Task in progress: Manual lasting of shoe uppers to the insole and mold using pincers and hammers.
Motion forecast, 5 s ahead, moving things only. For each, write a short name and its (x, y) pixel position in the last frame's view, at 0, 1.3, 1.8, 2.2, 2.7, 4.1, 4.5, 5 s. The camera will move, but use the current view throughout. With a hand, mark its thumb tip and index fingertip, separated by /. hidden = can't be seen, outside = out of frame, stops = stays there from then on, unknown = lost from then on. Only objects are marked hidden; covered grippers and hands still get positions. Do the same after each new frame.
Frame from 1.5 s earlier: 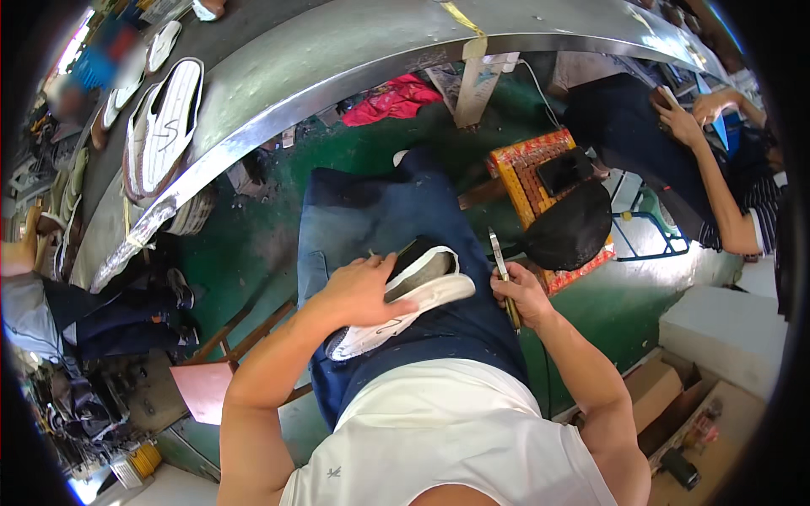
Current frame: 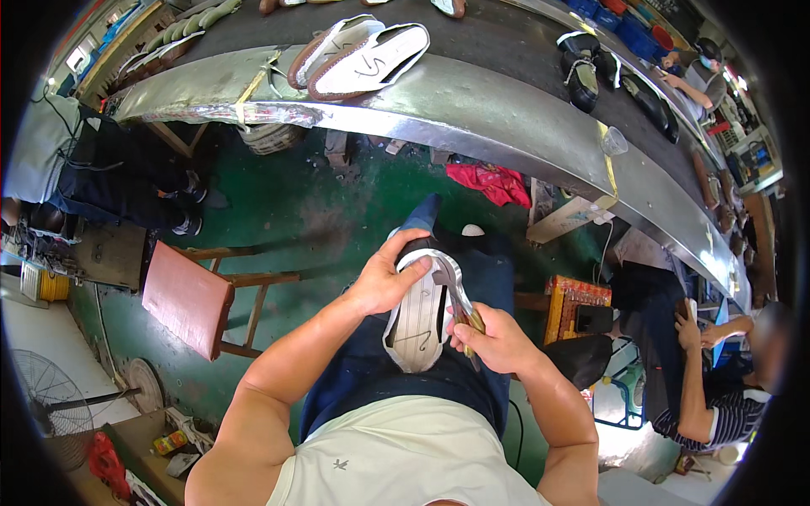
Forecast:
black leather shoe on a last: (420, 306) (435, 278) (419, 345) (430, 355) (436, 346) (467, 324) (478, 327) (481, 323)
metal lasting pincers: (461, 307) (528, 286) (517, 410) (508, 400) (512, 319) (528, 309) (532, 348) (482, 344)
left hand: (428, 264)/(429, 236) (433, 313)/(451, 253) (413, 395)/(440, 389) (424, 400)/(449, 400) (444, 395)/(455, 353) (445, 318)/(461, 315) (453, 347)/(463, 308) (454, 357)/(457, 311)
right hand: (456, 327)/(452, 320) (493, 325)/(496, 305) (450, 385)/(482, 365) (449, 392)/(476, 362) (462, 331)/(464, 308) (509, 321)/(507, 303) (523, 360)/(521, 348) (507, 357)/(503, 336)

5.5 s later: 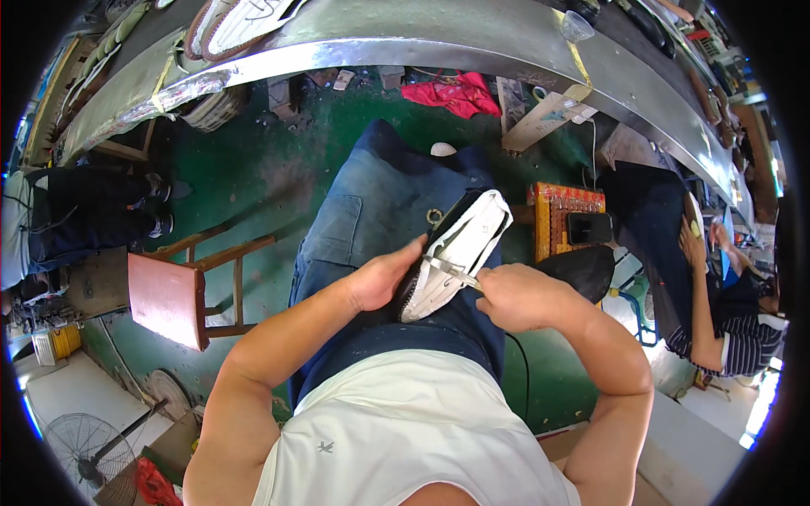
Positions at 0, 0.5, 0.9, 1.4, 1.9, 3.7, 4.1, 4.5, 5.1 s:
black leather shoe on a last: (453, 256) (447, 244) (453, 244) (458, 243) (457, 245) (445, 240) (437, 237) (446, 236) (449, 237)
metal lasting pincers: (468, 280) (455, 283) (477, 252) (511, 252) (478, 236) (479, 258) (469, 251) (479, 246) (488, 232)
left hand: (417, 248)/(434, 241) (406, 231)/(417, 233) (426, 244)/(426, 219) (439, 257)/(453, 226) (445, 276)/(462, 235) (434, 243)/(439, 191) (417, 215)/(425, 213) (437, 208)/(422, 218) (446, 216)/(427, 226)
right hand: (484, 304)/(486, 290) (466, 306)/(464, 278) (486, 275)/(488, 261) (502, 266)/(505, 269) (478, 254)/(486, 253) (478, 286)/(481, 279) (473, 278)/(477, 272) (479, 264)/(474, 268) (490, 254)/(499, 263)

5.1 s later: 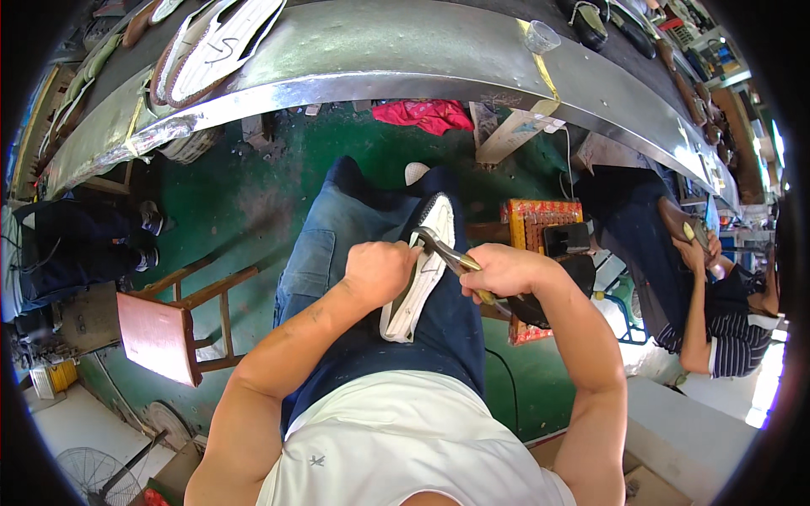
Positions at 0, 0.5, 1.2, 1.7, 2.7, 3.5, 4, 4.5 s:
black leather shoe on a last: (419, 268) (404, 261) (408, 269) (406, 272) (404, 266) (412, 267) stops
metal lasting pincers: (456, 261) (429, 263) (456, 271) (436, 229) (449, 294) (439, 278) (442, 282) (449, 290)
left hand: (414, 248)/(397, 259) (400, 222)/(410, 224) (424, 232)/(420, 229) (428, 239)/(418, 234) (378, 307)/(379, 259) (391, 275)/(385, 263) (407, 267)/(386, 237) (410, 271)/(414, 235)
right hand: (459, 283)/(469, 290) (431, 281)/(440, 284) (462, 290)/(449, 291) (448, 240)/(458, 253) (466, 315)/(464, 286) (452, 299)/(464, 290) (446, 301)/(455, 293) (456, 299)/(444, 301)

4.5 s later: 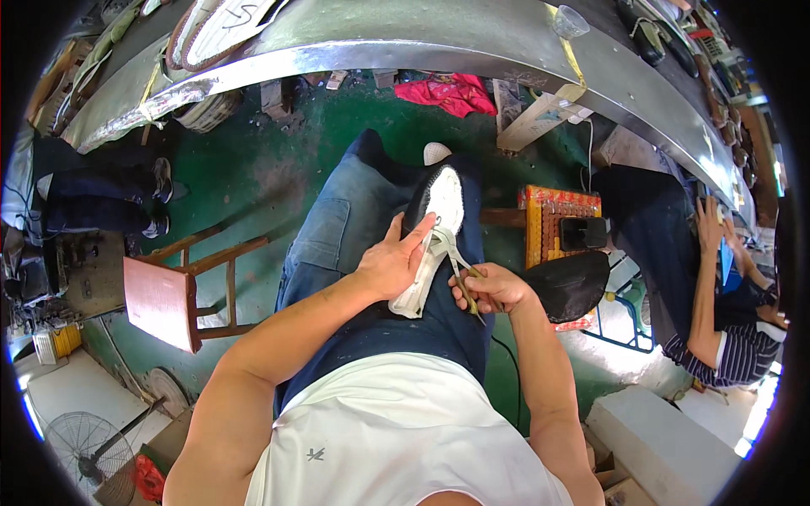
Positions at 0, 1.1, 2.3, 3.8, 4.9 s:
black leather shoe on a last: (428, 240) (429, 244) (437, 15) outside outside
metal lasting pincers: (459, 272) (440, 265) (475, 266) (477, 258) (421, 263)
brown leather shoe on a last: (230, 28) (230, 28) (230, 28) (243, 3) (360, 268)
left hand: (421, 248)/(429, 211) (417, 285)/(401, 231) (390, 10)/(447, 18) (313, 13)/outside (352, 223)/(362, 184)
right hand: (466, 281)/(454, 283) (449, 286)/(458, 283) (485, 267)/(465, 281) (489, 256)/(467, 270) (420, 290)/(421, 291)

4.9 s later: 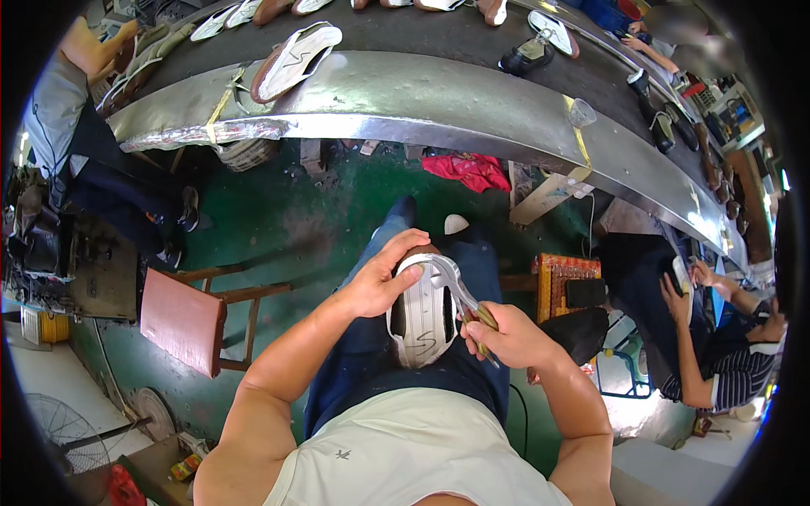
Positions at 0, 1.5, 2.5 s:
metal lasting pincers: (468, 307) (467, 305) (470, 335)
brown leather shoe on a last: (423, 307) (429, 292) (459, 306)
left hand: (418, 271)/(427, 241) (406, 303)/(397, 273) (433, 299)/(436, 295)
right hand: (467, 328)/(466, 331) (451, 313)/(452, 316) (487, 357)/(487, 343)

